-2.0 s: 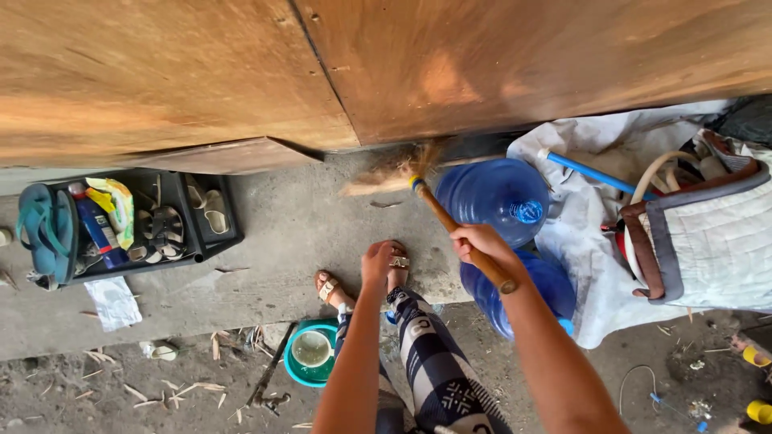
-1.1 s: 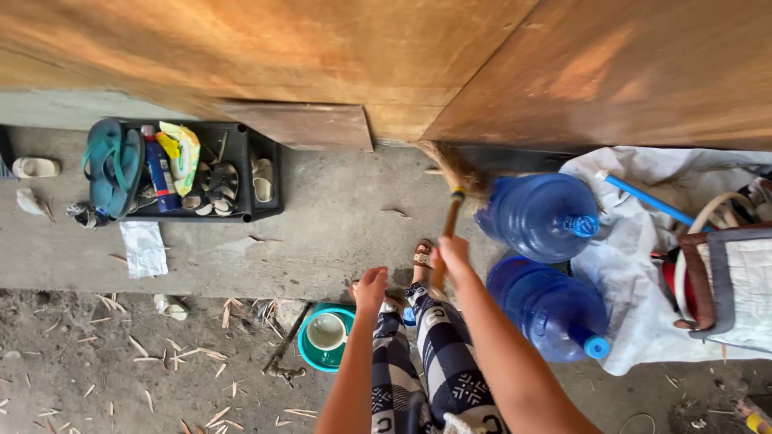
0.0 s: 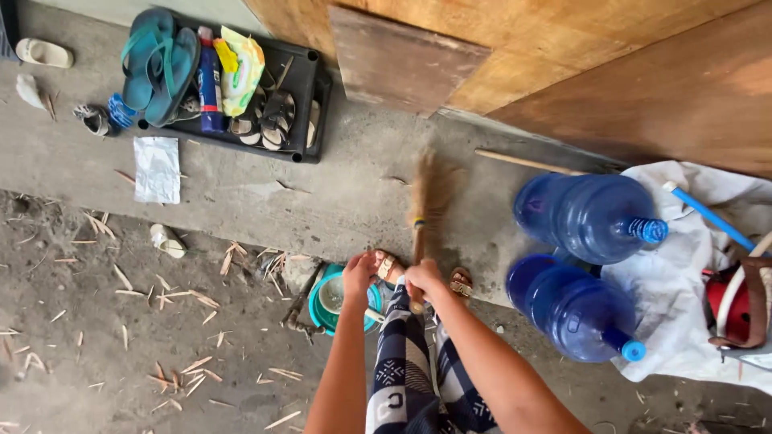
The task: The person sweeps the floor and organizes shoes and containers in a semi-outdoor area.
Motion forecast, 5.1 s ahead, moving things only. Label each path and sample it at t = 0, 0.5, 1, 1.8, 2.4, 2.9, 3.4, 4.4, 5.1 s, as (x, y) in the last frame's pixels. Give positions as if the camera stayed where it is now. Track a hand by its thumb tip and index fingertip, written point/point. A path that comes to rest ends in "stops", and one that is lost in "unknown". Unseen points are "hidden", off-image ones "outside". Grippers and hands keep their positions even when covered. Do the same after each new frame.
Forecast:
straw broom with wooden handle: (419, 229) (419, 179) (392, 200) (312, 220) (357, 231) (474, 197) (497, 209) (454, 174) (385, 170)
small brown plywood board: (402, 63) (402, 63) (402, 63) (402, 63) (411, 152) (556, 172) (609, 173) (613, 163) (613, 163)
left hand: (369, 259)/(373, 256) (386, 243)/(389, 239) (348, 269)/(351, 267) (351, 230)/(359, 236) (382, 231)/(382, 233) (496, 207)/(499, 212) (516, 214)/(518, 219) (381, 239)/(378, 238) (326, 248)/(334, 244)
right hand: (407, 281)/(411, 281) (435, 235)/(436, 225) (395, 251)/(403, 237) (358, 234)/(359, 240) (445, 168)/(444, 167) (595, 178)/(593, 178) (646, 169)/(652, 159) (497, 234)/(487, 222) (409, 218)/(411, 215)

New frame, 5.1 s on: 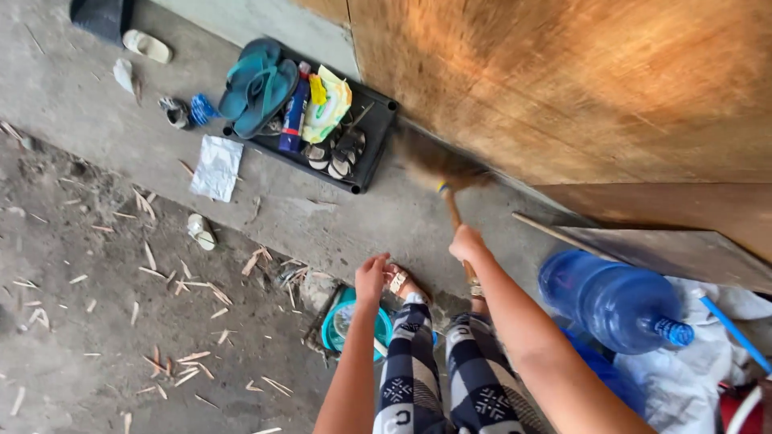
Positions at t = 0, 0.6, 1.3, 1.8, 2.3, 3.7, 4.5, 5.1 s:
straw broom with wooden handle: (448, 197) (437, 218) (441, 231) (432, 221) (427, 238) (290, 211) (281, 252) (311, 221)
left hand: (383, 260)/(390, 257) (373, 277)/(380, 273) (370, 283)/(377, 279) (349, 281)/(355, 276) (356, 276)/(362, 271) (317, 274)/(321, 267) (310, 237)/(315, 238) (341, 219)/(345, 220)
right hand: (461, 247)/(463, 244) (473, 267)/(465, 256) (460, 277)/(461, 275) (450, 264)/(451, 264) (460, 286)/(455, 266) (313, 228)/(324, 229) (390, 211)/(389, 208) (378, 184)/(383, 179)

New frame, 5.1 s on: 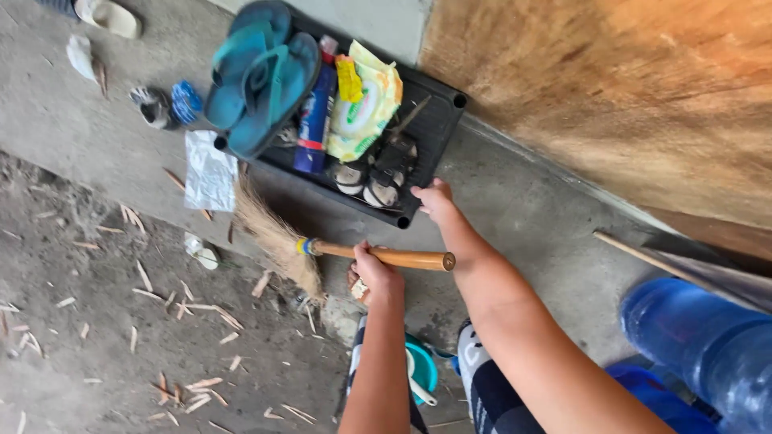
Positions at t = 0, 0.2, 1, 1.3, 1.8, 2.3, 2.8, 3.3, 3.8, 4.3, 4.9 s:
straw broom with wooden handle: (320, 247) (323, 249) (396, 277) (436, 287) (455, 302) (458, 325) (458, 327) (413, 342) (428, 316) (473, 293) (404, 327)
yellow-green wet wipes pack: (364, 104) (364, 104) (364, 104) (364, 104) (364, 104) (560, 219) (606, 253) (384, 206) (194, 115) stops
small yellow wrapper: (349, 80) (349, 80) (349, 80) (349, 80) (349, 80) (349, 80) (615, 237) (426, 184) (249, 87) stops
blue cleaner bottle: (316, 111) (316, 111) (316, 111) (316, 111) (316, 111) (316, 111) (316, 111) (316, 111) (316, 111) (553, 246) (466, 258)
left hand: (362, 244)/(368, 246) (369, 250)/(374, 255) (442, 294)/(448, 299) (484, 311)/(493, 319) (502, 329)/(506, 334) (498, 336)/(504, 342) (495, 330)/(500, 337) (435, 346)/(442, 353) (459, 330)/(465, 338) (505, 311)/(509, 317) (422, 334)/(432, 338)
right hand: (412, 189)/(419, 181) (408, 198)/(415, 191) (521, 249)/(527, 247) (570, 270)/(574, 270) (585, 291)/(595, 291) (587, 224)/(618, 233) (631, 259)/(644, 259) (421, 227)/(422, 209) (527, 288)/(527, 284) (538, 266)/(560, 264) (452, 270)/(457, 261)

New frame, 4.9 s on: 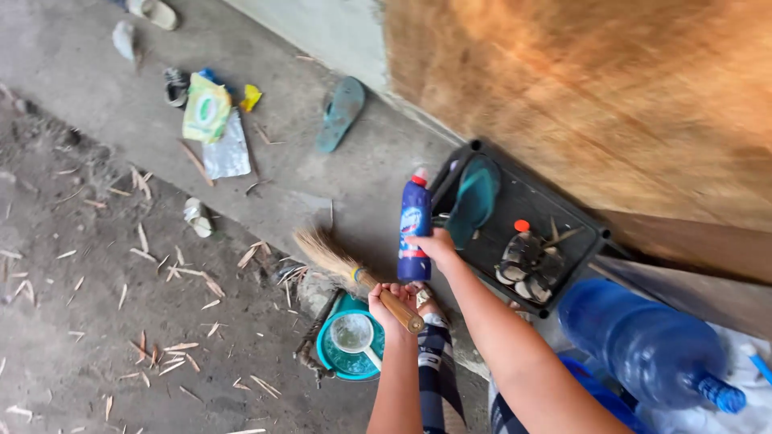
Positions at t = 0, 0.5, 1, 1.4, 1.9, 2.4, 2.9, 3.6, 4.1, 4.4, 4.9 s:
straw broom with wooden handle: (363, 278) (357, 265) (397, 256) (411, 255) (414, 269) (433, 256) (412, 262) (380, 242) (389, 256) (393, 259) (427, 274)
teal flip-flop: (473, 201) (473, 201) (473, 201) (473, 201) (473, 201) (473, 201) (473, 201) (473, 201) (466, 208) (486, 231) (525, 331)
blue cleaner bottle: (415, 228) (252, 122) stops
small red bottle cap: (521, 225) (521, 225) (508, 228) (508, 235) outside stops
pair of small black strapped sandals: (531, 266) (531, 266) (531, 266) (531, 266) (531, 266) (535, 256) (523, 237) (415, 243) (418, 276) (422, 283) (445, 274)
left hand: (377, 285)/(384, 289) (364, 271)/(370, 275) (393, 272)/(400, 277) (413, 263)/(416, 268) (415, 280)/(417, 285) (428, 277)/(429, 283) (414, 272)/(414, 276) (387, 256)/(393, 259) (399, 285)/(400, 288) (407, 295)/(409, 295) (420, 270)/(425, 270)
right hand: (407, 241)/(414, 237) (336, 191)/(349, 188) (500, 237)/(507, 227) (498, 230)/(509, 232) (495, 266)/(508, 266) (481, 292)/(494, 269) (482, 244)/(485, 248) (398, 290)/(397, 284) (455, 223)/(470, 216) (432, 262)/(452, 261) (464, 327)/(488, 303)

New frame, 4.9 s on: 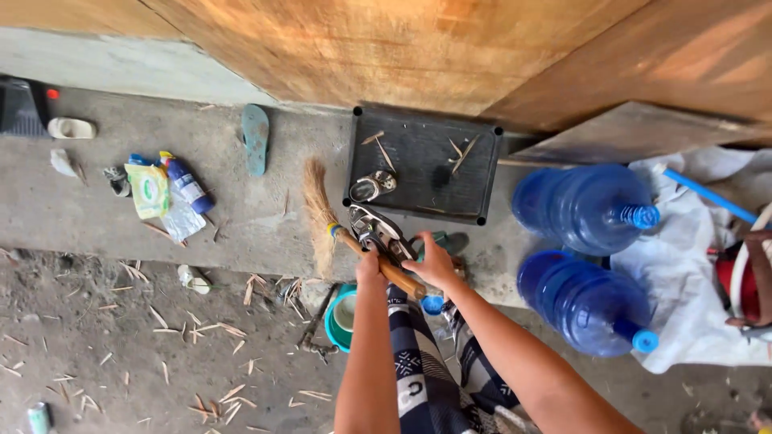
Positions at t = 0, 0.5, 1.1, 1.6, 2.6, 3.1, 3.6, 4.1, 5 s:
straw broom with wooden handle: (341, 235) (343, 252) (289, 204) (293, 129) stops
black plastic shoe rack: (423, 166) (423, 166) (423, 166) (423, 166) (423, 166) (423, 166) (423, 166) (401, 152) (338, 190)
teal flip-flop: (440, 244) (380, 212) (390, 222) (390, 219) (503, 288) (474, 234) stops
pair of small black strapped sandals: (380, 234) (354, 247) (362, 174) (372, 166) (495, 243) (481, 220) stops
small grey and white sneaker: (373, 187) (373, 187) (373, 187) (373, 187) (373, 187) (373, 187) (429, 198) (468, 242) (468, 242)
left hand: (372, 243)/(377, 241) (372, 249)/(376, 249) (302, 190)/(301, 192) (295, 120)/(304, 116) (429, 256)/(431, 254) (380, 233)/(373, 227) (431, 215)/(432, 213) (441, 228)/(439, 226) (380, 245)/(375, 249)
right hand: (400, 263)/(415, 238) (367, 251)/(368, 230) (366, 168)/(382, 167) (374, 160)/(390, 161) (514, 239)/(524, 243) (454, 229)/(460, 235) (479, 209)/(485, 208) (464, 210)/(470, 204) (394, 240)/(399, 227)

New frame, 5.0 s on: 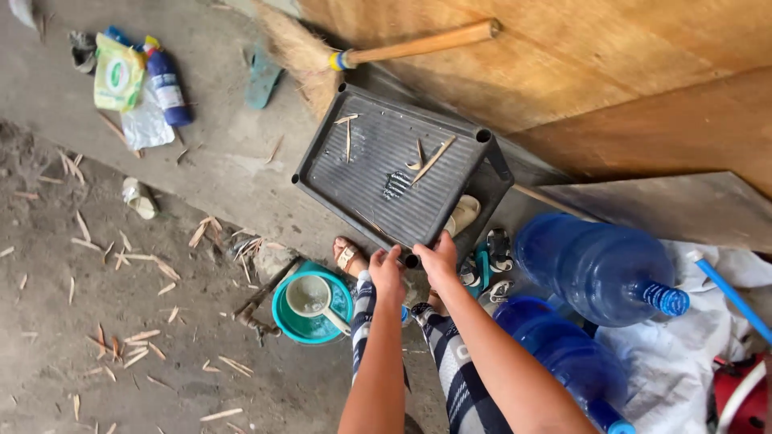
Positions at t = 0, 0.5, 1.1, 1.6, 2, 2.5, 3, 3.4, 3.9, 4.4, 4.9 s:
black plastic shoe rack: (396, 172) (259, 169) (169, 161) (136, 122) (66, 114) outside (74, 114) (14, 130) (70, 163) (50, 189) (49, 197)
left hand: (397, 246)/(387, 246) (301, 241)/(306, 234) (227, 164)/(234, 174) (166, 155)/(175, 145) (120, 279)/(135, 285) (103, 249)/(104, 257) (136, 189)/(145, 194) (117, 214)/(111, 221) (98, 267)/(92, 263) (69, 267)/(63, 262) (53, 271)/(52, 261)
right hand: (416, 247)/(426, 235) (308, 202)/(318, 191) (321, 223)/(300, 209) (233, 217)/(244, 185) (162, 145)/(181, 127) (105, 98)/(128, 89) (78, 115)/(106, 104) outside/(36, 186) (235, 125)/(250, 129) (295, 115)/(318, 123) (219, 171)/(237, 172)

